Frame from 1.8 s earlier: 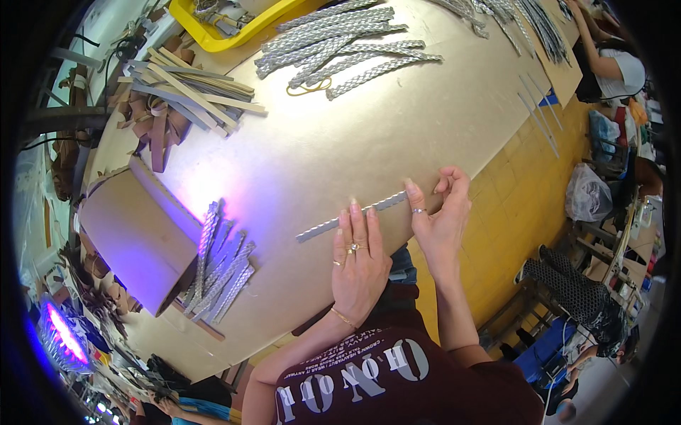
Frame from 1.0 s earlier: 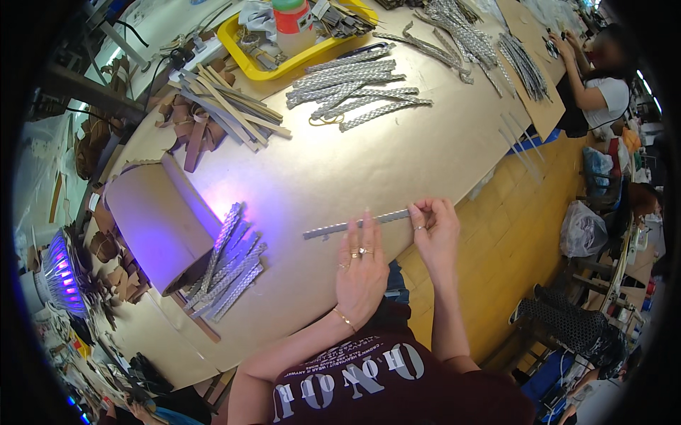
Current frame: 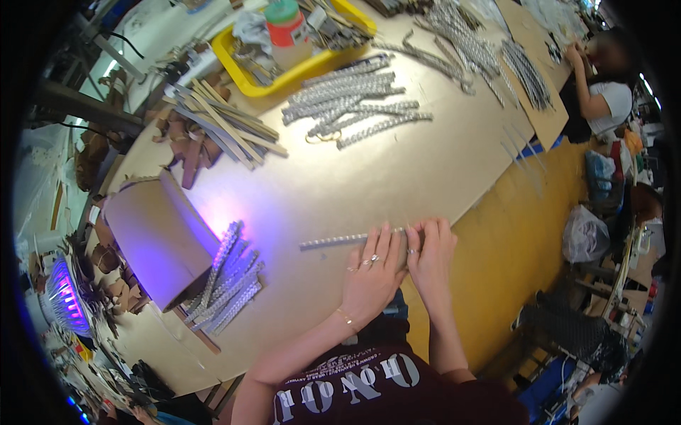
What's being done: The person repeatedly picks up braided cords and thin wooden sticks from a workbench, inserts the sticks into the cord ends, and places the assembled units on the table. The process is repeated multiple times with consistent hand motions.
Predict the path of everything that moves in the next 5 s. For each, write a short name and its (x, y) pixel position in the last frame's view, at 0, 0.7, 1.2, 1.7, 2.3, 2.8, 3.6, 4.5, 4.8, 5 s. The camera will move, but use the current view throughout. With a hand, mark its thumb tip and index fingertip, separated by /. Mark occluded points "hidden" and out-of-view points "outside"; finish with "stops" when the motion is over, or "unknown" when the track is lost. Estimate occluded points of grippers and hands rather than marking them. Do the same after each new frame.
silver braided cord: (356, 237) (255, 276) hidden hidden hidden hidden hidden hidden hidden hidden
thin gray strip: (356, 240) (256, 277) hidden hidden hidden hidden hidden hidden hidden hidden
silver braided cord: hidden hidden (364, 105) (370, 215) (365, 225) stops
thin gray strip: (522, 170) (522, 170) (522, 170) (519, 164) (472, 170) (364, 275) (362, 231) stops
left hand: (397, 264)/(389, 232) (256, 291)/(249, 287) (310, 284)/(303, 272) (371, 261)/(352, 220) (357, 284)/(353, 260) (338, 281)/(341, 277) (327, 260)/(315, 239) (318, 263)/(313, 234) (316, 261)/(313, 235) (326, 263)/(316, 236)
right hand: (408, 229)/(416, 229) (365, 98)/(371, 88) (367, 103)/(371, 100) (493, 155)/(498, 156) (474, 172)/(477, 175) (363, 263)/(377, 254) (335, 232)/(343, 230) (352, 229)/(365, 232) stops

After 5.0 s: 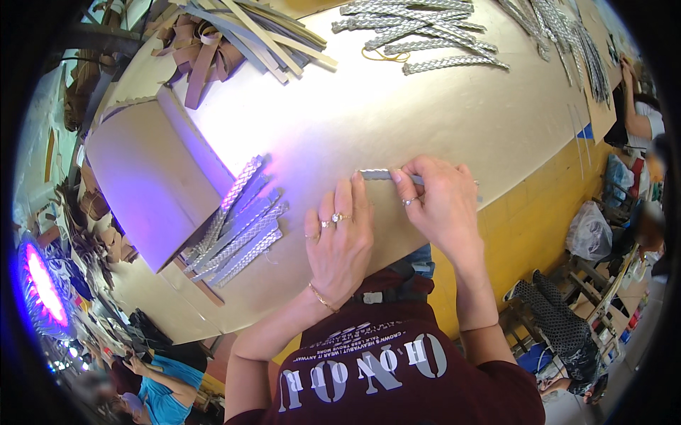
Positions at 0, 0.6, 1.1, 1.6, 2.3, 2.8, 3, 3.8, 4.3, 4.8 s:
silver braided cord: (413, 174) (414, 174) (405, 174) (412, 173) (409, 175) (412, 174) (411, 175) (410, 173) (414, 174) (238, 233)
thin gray strip: (413, 178) (428, 181) (427, 177) (439, 176) (442, 177) (448, 178) (448, 179) (445, 179) (443, 185) (235, 257)
left hand: (360, 209)/(355, 177) (382, 216)/(368, 172) (387, 212)/(385, 173) (393, 211)/(403, 171) (394, 213)/(424, 176) (400, 205)/(434, 175) (400, 205)/(434, 176) (399, 203)/(435, 173) (398, 197)/(407, 170) (230, 251)/(222, 244)
right hand: (397, 173)/(410, 178) (429, 180)/(444, 192) (428, 174)/(440, 185) (454, 183)/(464, 193) (452, 182)/(461, 192) (466, 185)/(469, 198) (465, 187)/(469, 200) (480, 191)/(501, 176) (480, 191)/(490, 173) (437, 71)/(442, 57)

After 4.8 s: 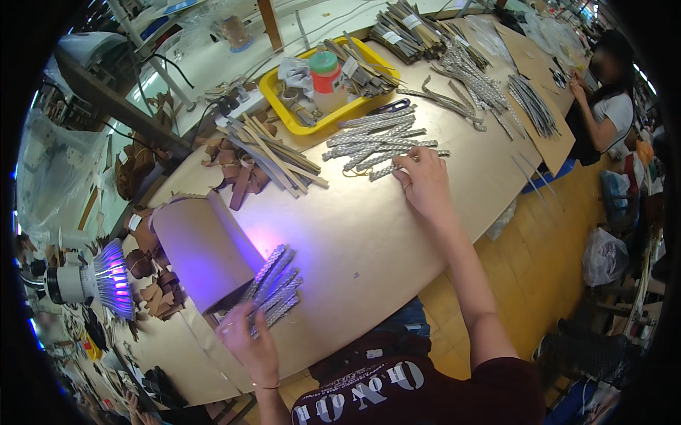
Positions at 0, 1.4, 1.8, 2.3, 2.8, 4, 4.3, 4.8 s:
silver braided cord: (408, 161) (401, 264) (403, 272) (437, 296) (398, 244) stops
thin gray strip: (531, 184) (531, 184) (531, 184) (531, 184) (531, 184) (403, 292) (403, 284) (404, 270)
left hand: (259, 312)/(253, 305) (407, 308)/(395, 273) (403, 279)/(393, 270) (418, 312)/(417, 339) (368, 261)/(359, 242) (375, 293)/(378, 282) (369, 294)/(377, 289) (372, 283)/(369, 271)
right hand: (397, 173)/(399, 162) (501, 190)/(505, 197) (412, 257)/(423, 264) (448, 254)/(447, 293) (429, 218)/(439, 240) (416, 287)/(427, 283) (411, 284)/(423, 279) (381, 280)/(391, 272)

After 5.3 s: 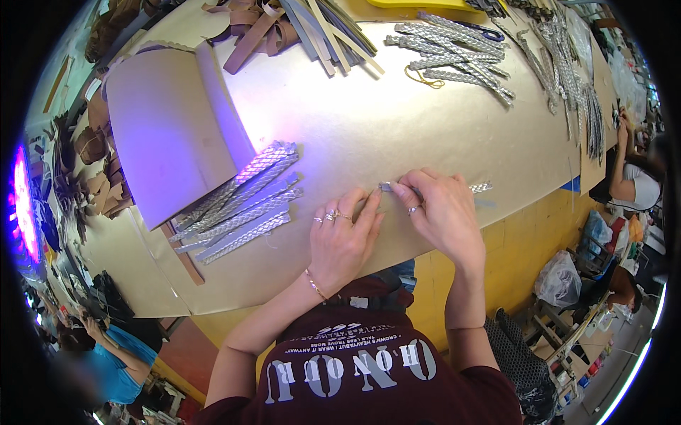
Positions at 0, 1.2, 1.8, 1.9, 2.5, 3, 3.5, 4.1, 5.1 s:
silver braided cord: (436, 190) (437, 191) (428, 189) (428, 188) (421, 188) (427, 188) (425, 189) (426, 188) (420, 192)
thin gray strip: (436, 194) (444, 194) (443, 193) (444, 192) (441, 190) (451, 190) (451, 192) (455, 190) (449, 192)
left hand: (375, 216)/(377, 193) (369, 218)/(375, 187) (399, 230)/(395, 185) (399, 229)/(395, 185) (410, 226)/(418, 189) (414, 228)/(420, 188) (430, 225)/(437, 187) (431, 227)/(436, 187) (438, 223)/(449, 186)
right hand: (400, 187)/(406, 190) (417, 192)/(425, 197) (435, 189)/(445, 198) (436, 189)/(446, 198) (435, 190)/(449, 198) (457, 192)/(469, 201) (457, 192)/(469, 199) (468, 185)/(475, 190) (475, 179)/(481, 187)

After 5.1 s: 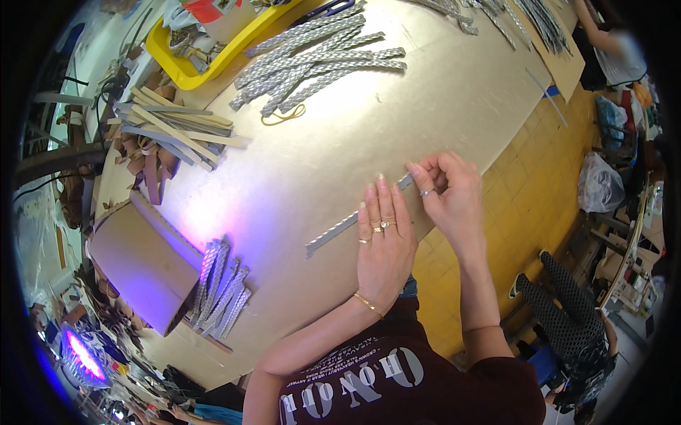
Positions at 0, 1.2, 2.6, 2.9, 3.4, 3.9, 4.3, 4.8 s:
silver braided cord: (362, 210) (353, 177) (350, 218) stops
thin gray strip: (363, 215) (353, 182) (350, 223) stops
left hand: (404, 225)/(392, 187) (415, 240)/(392, 196) unknown
right hand: (412, 167)/(425, 171) (415, 197)/(418, 189) (414, 211)/(427, 206) (417, 213)/(427, 208) (387, 255)/(398, 243) (400, 216)/(415, 201) (399, 214)/(418, 203) (398, 216)/(419, 207)

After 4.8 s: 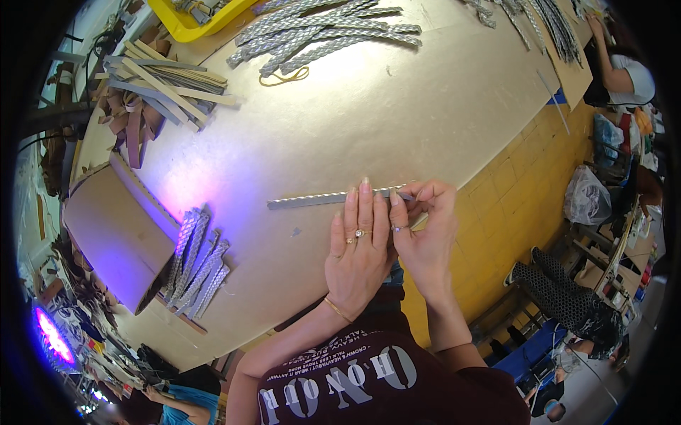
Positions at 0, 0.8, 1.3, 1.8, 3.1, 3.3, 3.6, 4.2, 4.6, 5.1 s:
silver braided cord: (340, 193) (340, 195) (341, 195) (341, 196) (343, 197) (343, 198) (345, 195) (342, 187) (346, 184) (347, 162)
thin gray strip: (340, 199) (340, 200) (341, 201) (341, 201) (343, 203) (343, 203) (344, 201) (342, 191) (346, 189) (348, 166)
left hand: (385, 231)/(373, 194) (402, 232)/(389, 193) (404, 235)/(386, 195) (402, 231)/(387, 193) (394, 226)/(390, 193) (397, 229)/(390, 193) (391, 225)/(392, 191) (381, 243)/(337, 191) (330, 236)/(277, 195) (356, 177)/(351, 166)
right hand: (394, 199)/(418, 191) (408, 191)/(429, 181) (420, 187)/(439, 178) (417, 193)/(435, 180) (416, 190)/(423, 189) (414, 190)/(422, 188) (413, 197)/(418, 188) (418, 208)/(410, 179) (420, 194)/(424, 169) (417, 171)/(417, 161)

